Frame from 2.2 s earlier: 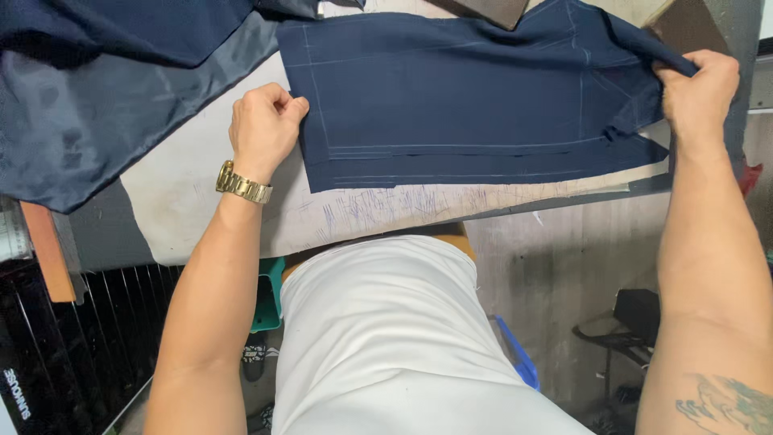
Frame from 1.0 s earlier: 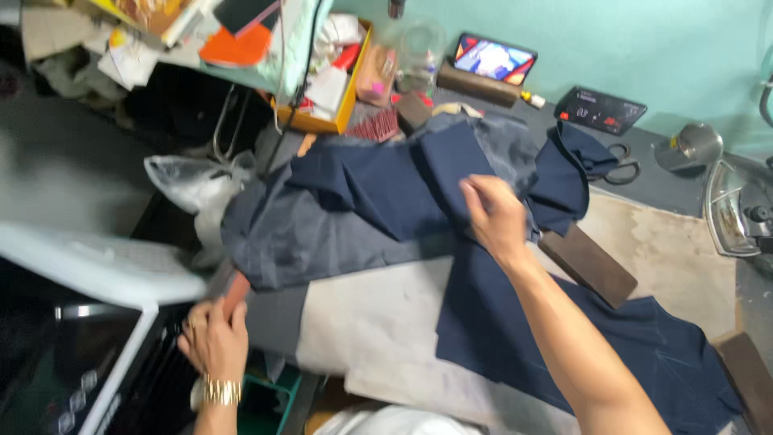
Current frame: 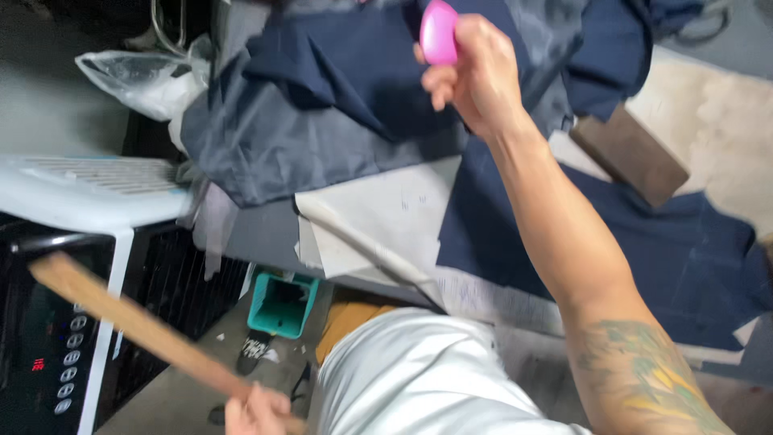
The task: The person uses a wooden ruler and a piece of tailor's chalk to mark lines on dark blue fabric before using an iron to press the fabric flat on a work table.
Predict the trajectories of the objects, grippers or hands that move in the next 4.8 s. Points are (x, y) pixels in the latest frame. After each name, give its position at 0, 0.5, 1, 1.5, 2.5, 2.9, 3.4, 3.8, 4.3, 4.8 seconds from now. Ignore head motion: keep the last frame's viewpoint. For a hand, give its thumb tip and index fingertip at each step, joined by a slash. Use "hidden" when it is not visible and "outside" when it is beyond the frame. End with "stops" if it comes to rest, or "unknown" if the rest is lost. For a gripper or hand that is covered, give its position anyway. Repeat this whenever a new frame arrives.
wooden ruler: (163, 342) (404, 230) (396, 124) (490, 238) (464, 262) (462, 261) (461, 261) (463, 248) (454, 231) (453, 230)
pink tailor's chalk: (438, 34) (482, 283) (372, 285) (463, 300) (472, 295) (469, 293) (468, 281) (416, 280) (422, 287) (442, 283)
left hand: (257, 385)/(267, 406) (331, 272)/(337, 254) (332, 194)/(334, 194) (410, 221)/(440, 215) (400, 251)/(432, 247) (400, 250)/(432, 246) (401, 251)/(433, 247) (397, 240)/(431, 240) (393, 221)/(421, 219) (396, 222)/(424, 219)
right hand: (457, 22)/(444, 37) (468, 280)/(467, 282) (364, 283)/(361, 288) (457, 295)/(453, 293) (462, 294)/(471, 294) (459, 291)/(469, 293) (459, 279)/(469, 280) (406, 277)/(413, 278) (413, 288)/(422, 287) (433, 283)/(443, 283)

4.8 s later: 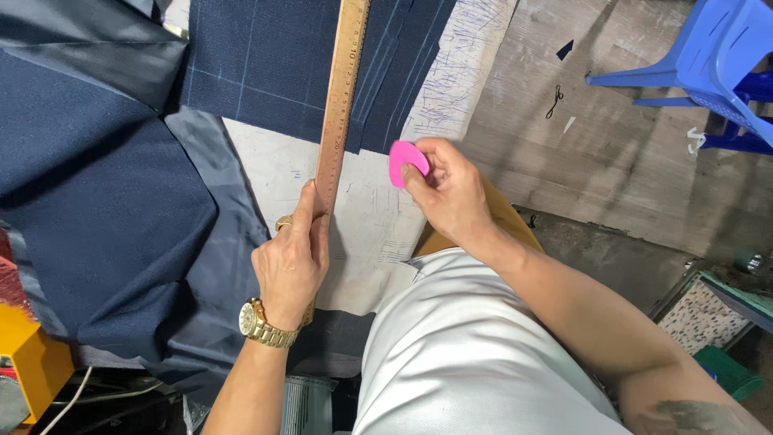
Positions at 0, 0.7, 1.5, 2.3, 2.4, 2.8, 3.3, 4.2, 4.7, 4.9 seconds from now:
wooden ruler: (335, 128) (336, 127) (200, 208) (247, 275) (247, 275) (247, 275) (247, 275) (253, 271) (336, 188) (377, 119)
pink tailor's chalk: (407, 163) (365, 116) (430, 215) outside outside outside outside outside outside outside
chalk-marked navy sleeve fabric: (308, 60) (308, 60) (308, 60) outside outside outside outside outside stops
left hand: (319, 218)/(314, 182) (318, 217)/(314, 183) (280, 284)/(264, 278) (325, 126)/(333, 147) (323, 130)/(333, 147) (348, 145)/(374, 149) (401, 189)/(423, 198) (291, 288)/(289, 304) (391, 84)/(377, 111) (393, 56)/(388, 65)
right hand: (408, 167)/(409, 153) (367, 121)/(368, 106) (438, 224)/(427, 204) outside outside outside outside outside outside outside

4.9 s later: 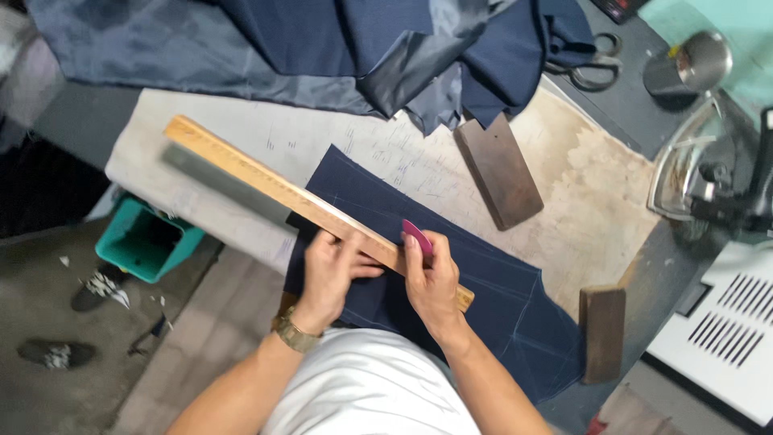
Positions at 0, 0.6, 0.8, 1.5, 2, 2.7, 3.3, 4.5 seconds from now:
wooden ruler: (316, 213) (368, 192) (364, 190) (359, 182) (359, 182) (348, 179) (169, 193) (203, 138)
pink tailor's chalk: (417, 238) (454, 193) (445, 176) (406, 159) (391, 138) (329, 142) (490, 275) (381, 268)
left hand: (351, 232)/(347, 228) (350, 176)/(349, 181) (349, 174)/(348, 181) (348, 171)/(348, 178) (346, 171)/(347, 178) (342, 173)/(347, 177) (148, 172)/(164, 181) (286, 167)/(273, 170)
right hand: (411, 240)/(414, 236) (449, 192)/(444, 196) (441, 176)/(432, 184) (403, 162)/(405, 159) (391, 141)/(392, 137) (336, 149)/(340, 148) (490, 275)/(485, 278) (382, 271)/(375, 275)

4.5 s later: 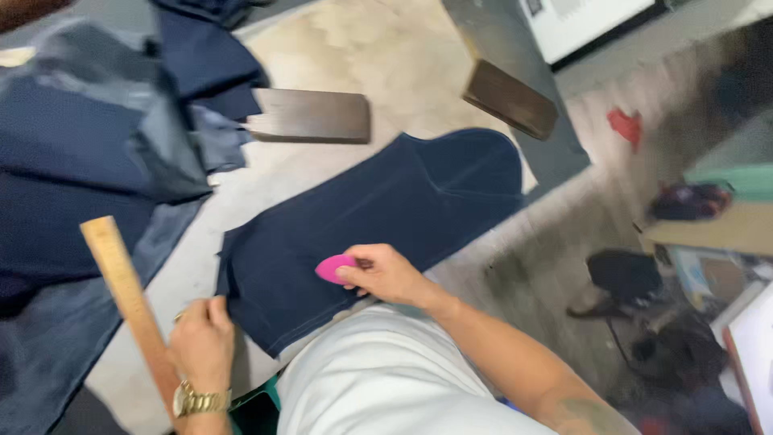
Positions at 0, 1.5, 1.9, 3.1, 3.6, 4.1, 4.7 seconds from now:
pink tailor's chalk: (336, 268) outside outside stops
chalk-marked navy sleeve fabric: (374, 224) (382, 223) (382, 223) (382, 223) (382, 223) (375, 232) (294, 255)
large lined navy jacket panel: (79, 193) (79, 193) (79, 193) (79, 193) (30, 246) (3, 293) (3, 293)
left hand: (218, 298)/(216, 309) outside (36, 218)/(31, 206) (241, 168)/(224, 150) (179, 206)/(159, 203) (117, 351)/(62, 363) (107, 354)/(62, 344)

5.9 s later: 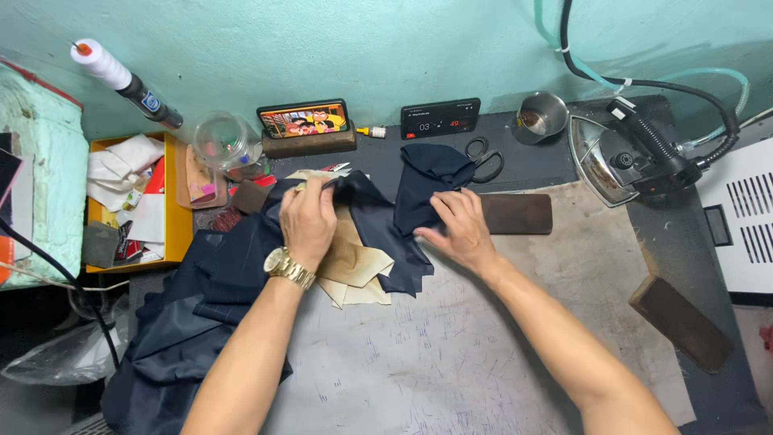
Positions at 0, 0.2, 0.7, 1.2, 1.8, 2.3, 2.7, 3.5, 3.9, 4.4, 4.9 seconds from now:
dark satin sleeve lining: (380, 224) (351, 220) (402, 419) (433, 347) (456, 309) (463, 300) (467, 295) (476, 301) (509, 290) (504, 302) (464, 374)
left hand: (331, 190)/(333, 186) (318, 232)/(334, 226) (342, 414)/(345, 397) (334, 415)/(300, 400) outside outside unknown
right hand: (417, 235)/(429, 198) (363, 255)/(373, 215) (508, 409)/(497, 399) (567, 340)/(593, 316) (585, 316)/(603, 306) (561, 345)/(565, 352) (561, 342)/(562, 347) (576, 333)/(586, 338) (595, 329)/(602, 344) (584, 330)/(602, 350) (617, 351)/(618, 355)

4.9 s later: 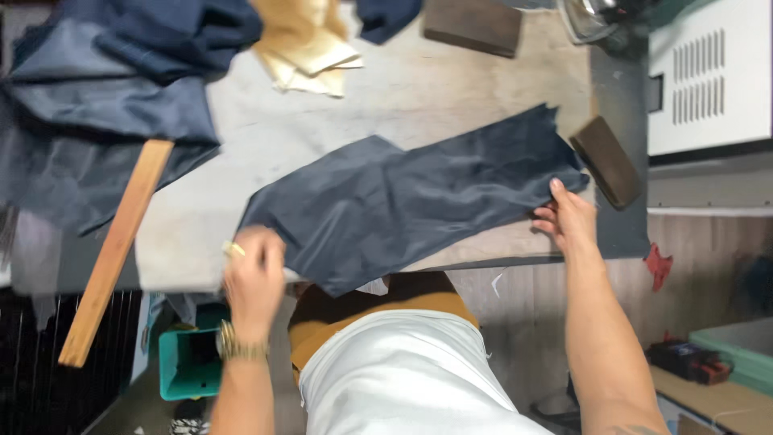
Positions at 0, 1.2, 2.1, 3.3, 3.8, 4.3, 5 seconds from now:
dark satin sleeve lining: (411, 205) (417, 175) (403, 189) (415, 198) (427, 193) (440, 193) (432, 188)
left hand: (280, 243)/(276, 253) (366, 165)/(361, 142) (429, 209)/(433, 192) (276, 190)/(264, 175) (330, 180)/(328, 162) (295, 155)/(275, 138) (409, 203)/(411, 188)
right hand: (553, 183)/(551, 193) (548, 140)/(557, 129) (559, 192)/(560, 183) (550, 149)/(560, 140) (542, 151)/(549, 132) (559, 148)/(566, 136) (534, 158)/(539, 148)

